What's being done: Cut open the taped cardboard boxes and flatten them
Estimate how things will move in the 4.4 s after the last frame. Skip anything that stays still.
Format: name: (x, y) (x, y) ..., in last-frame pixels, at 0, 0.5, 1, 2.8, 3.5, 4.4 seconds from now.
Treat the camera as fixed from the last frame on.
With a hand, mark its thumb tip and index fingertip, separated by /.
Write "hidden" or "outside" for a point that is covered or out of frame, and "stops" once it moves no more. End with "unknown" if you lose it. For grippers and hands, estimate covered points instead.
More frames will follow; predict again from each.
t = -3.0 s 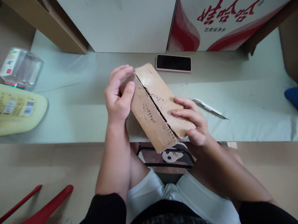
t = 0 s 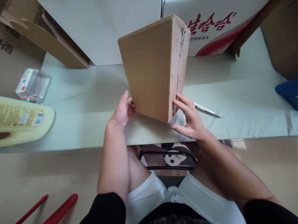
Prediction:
small brown cardboard box: (155, 70) (156, 91) (150, 95) (157, 95) stops
white utility knife: (205, 110) (205, 110) (205, 110) (189, 154) (183, 147) hidden
left hand: (125, 88)/(142, 104) (138, 109)/(139, 113) (143, 105)/(145, 89) (147, 101)/(150, 94) stops
right hand: (171, 129)/(173, 101) (177, 132)/(172, 116) (165, 133)/(158, 123) (179, 153)/(173, 154) (176, 149)/(173, 151) unknown

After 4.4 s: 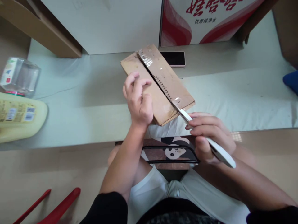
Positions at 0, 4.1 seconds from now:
left hand: (147, 92)/(152, 85) (173, 112)/(156, 119)

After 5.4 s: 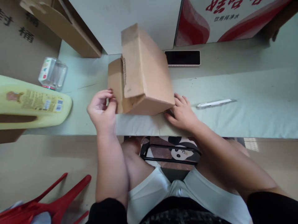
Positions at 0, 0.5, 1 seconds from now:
small brown cardboard box: (142, 75) (133, 85) (157, 87)
left hand: (118, 101)/(114, 98) (102, 97)/(125, 87) (131, 100)/(130, 98)
right hand: (167, 113)/(164, 103) (166, 115)/(164, 96) (187, 101)/(193, 101)

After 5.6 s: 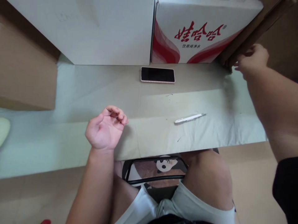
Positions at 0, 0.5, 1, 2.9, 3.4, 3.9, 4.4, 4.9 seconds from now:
small brown cardboard box: (258, 34) (258, 31) (245, 51) stops
small brown cardboard box with torn flaps: hidden hidden hidden (123, 118) (145, 124) (144, 119) (144, 126) (144, 127)
right hand: (240, 55)/(243, 50) (252, 46)/(241, 48) (242, 59)/(236, 58) (162, 129)/(177, 106) (171, 140)/(169, 123) (180, 121)/(174, 115) (178, 135)/(167, 126) (188, 137)/(168, 130)

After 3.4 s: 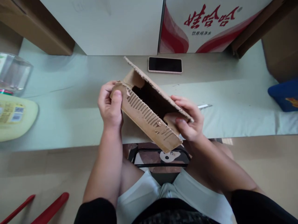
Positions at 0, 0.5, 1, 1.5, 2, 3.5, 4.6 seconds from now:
small brown cardboard box with torn flaps: (151, 107) (151, 103) (151, 109) (151, 110) (152, 112) (142, 85) (159, 97)
left hand: (119, 93)/(118, 92) (106, 90)/(108, 95) (115, 91)/(113, 83) (115, 92)/(121, 85) (124, 95)/(128, 89) (120, 88)/(124, 89) (147, 112)/(150, 102)
right hand: (175, 122)/(174, 104) (185, 106)/(179, 101) (182, 118)/(172, 110) (191, 119)/(173, 113) (179, 122)/(169, 118) (174, 117)/(167, 97) (179, 113)/(173, 103)

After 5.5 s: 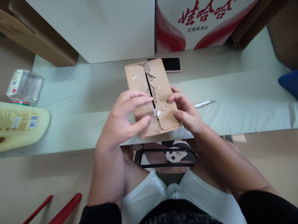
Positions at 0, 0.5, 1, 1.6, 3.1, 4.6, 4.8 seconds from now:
white utility knife: (203, 104) (203, 104) (203, 104) (203, 104) (187, 144) (197, 141) hidden
left hand: (146, 115)/(152, 102) (145, 111)/(151, 116) (145, 113)/(143, 119) (147, 112)/(144, 109) (153, 126)/(160, 121) (154, 129)/(163, 120) (154, 130)/(163, 120)
right hand: (172, 113)/(167, 104) (172, 113)/(166, 103) (170, 113)/(164, 104) (178, 106)/(180, 104) (182, 152)/(184, 161) (199, 156)/(186, 139) unknown

